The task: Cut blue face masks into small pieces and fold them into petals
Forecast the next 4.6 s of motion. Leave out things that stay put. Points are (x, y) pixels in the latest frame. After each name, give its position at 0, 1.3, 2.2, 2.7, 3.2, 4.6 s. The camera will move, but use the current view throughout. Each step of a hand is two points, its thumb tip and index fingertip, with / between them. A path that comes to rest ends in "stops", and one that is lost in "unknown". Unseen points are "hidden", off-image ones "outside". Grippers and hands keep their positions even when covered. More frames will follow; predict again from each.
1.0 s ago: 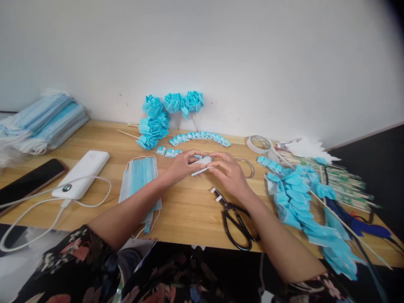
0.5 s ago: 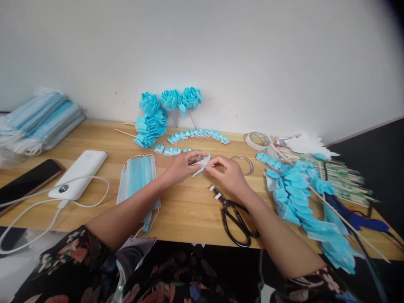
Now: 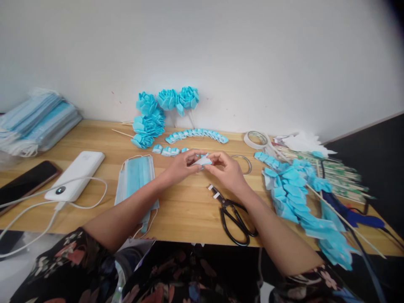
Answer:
left hand: (205, 167)/(207, 155) (206, 162)/(205, 156) (203, 159)/(198, 168) (204, 159)/(197, 169) (202, 155)/(202, 161) (199, 157)/(200, 158)
right hand: (206, 166)/(206, 159) (209, 162)/(209, 166) (204, 166)/(206, 166) (206, 164)/(207, 165) (206, 167)/(204, 152) (210, 165)/(204, 151)

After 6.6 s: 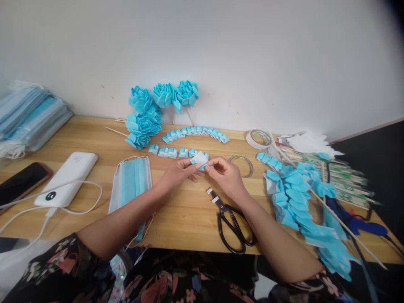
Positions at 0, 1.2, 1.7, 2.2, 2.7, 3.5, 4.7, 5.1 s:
small blue and white mask piece: (199, 160) (205, 163) (205, 175) (200, 172) (198, 174) (198, 173) (207, 167) (201, 161)
left hand: (205, 167)/(206, 166) (204, 166)/(200, 172) (203, 172)/(199, 180) (202, 165)/(194, 176) (202, 164)/(198, 173) (202, 165)/(196, 175) (204, 170)/(199, 177) (200, 164)/(195, 172)
right hand: (206, 167)/(207, 168) (206, 168)/(204, 157) (206, 168)/(206, 166) (210, 169)/(203, 169) (207, 171)/(200, 170) (203, 171)/(201, 174) (207, 168)/(214, 175) (210, 164)/(209, 163)

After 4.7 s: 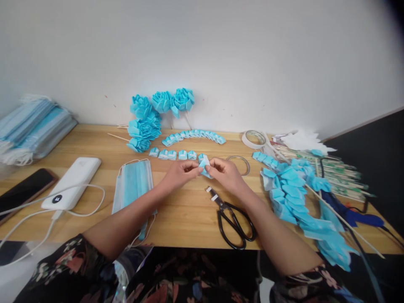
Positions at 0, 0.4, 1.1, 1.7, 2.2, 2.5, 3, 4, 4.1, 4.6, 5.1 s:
left hand: (202, 169)/(198, 176) (198, 164)/(193, 171) (199, 163)/(195, 172) (199, 165)/(196, 174) (196, 159)/(197, 171) (200, 166)/(197, 171) (199, 163)/(196, 173) (198, 160)/(196, 170) (197, 158)/(197, 168) (202, 167)/(197, 170) (200, 164)/(197, 172)
right hand: (205, 167)/(212, 174) (207, 163)/(206, 162) (203, 167)/(205, 169) (204, 167)/(203, 165) (206, 163)/(209, 169) stops

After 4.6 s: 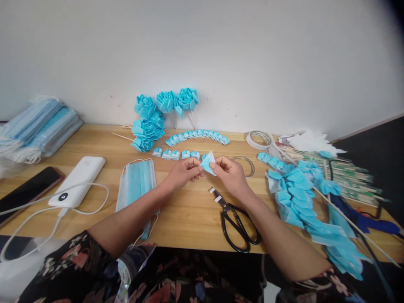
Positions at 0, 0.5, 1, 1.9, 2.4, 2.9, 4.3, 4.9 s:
small blue and white mask piece: (208, 163) (208, 163) (208, 164) (206, 168) (202, 162) (203, 163) (206, 174) (205, 172)
left hand: (206, 168)/(200, 171) (204, 164)/(201, 173) (205, 163)/(202, 172) (206, 170)/(199, 176) (203, 164)/(196, 171) (204, 167)/(198, 174) (207, 174)/(200, 181) (208, 170)/(202, 176)
right hand: (211, 164)/(215, 170) (211, 164)/(214, 170) (210, 165)/(214, 171) (214, 162)/(210, 159) (207, 171)/(205, 170) (207, 168)/(209, 167) (207, 169)/(206, 168) (213, 167)/(201, 167)

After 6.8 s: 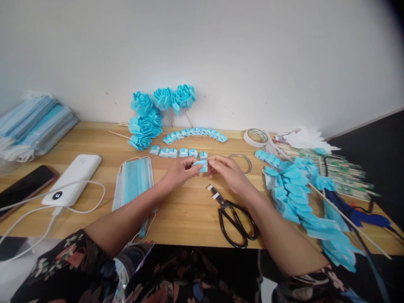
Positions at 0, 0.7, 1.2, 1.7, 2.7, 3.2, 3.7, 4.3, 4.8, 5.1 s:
small blue and white mask piece: (201, 167) (202, 165) (201, 165) (198, 162) (195, 161) (198, 165) (203, 171) stops
small white piece of tape: (215, 195) (215, 195) (215, 195) (215, 195) (218, 195) (219, 195) (224, 173) (212, 163) (203, 169) (202, 169)
left hand: (202, 165)/(197, 173) (202, 164)/(199, 172) (203, 165)/(198, 171) (201, 161)/(196, 166) (197, 159)/(191, 164) (201, 165)/(196, 169) (207, 173)/(199, 176) stops
right hand: (208, 161)/(206, 168) (206, 163)/(207, 168) (206, 164)/(208, 168) (213, 157)/(211, 162) (216, 199)/(216, 201) (223, 192)/(222, 195) (229, 175)/(224, 174) (219, 168)/(210, 164) (212, 174)/(203, 172) (211, 174)/(201, 172)

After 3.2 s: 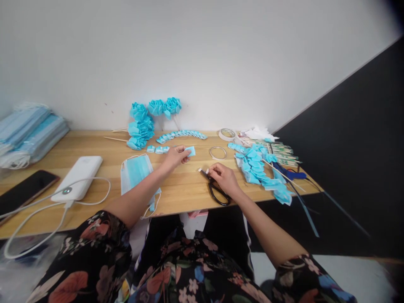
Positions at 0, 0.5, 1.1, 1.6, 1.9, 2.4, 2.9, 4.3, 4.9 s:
small white piece of tape: (207, 172) (209, 152) (200, 145) (195, 151) (194, 151) hidden hidden hidden hidden
right hand: (210, 170)/(209, 173) (212, 154)/(209, 155) (205, 150)/(199, 147) (201, 155)/(195, 153) (200, 156)/(193, 153) (199, 155)/(193, 153) (198, 156)/(191, 153) (201, 151)/(198, 142) (201, 152)/(197, 147)

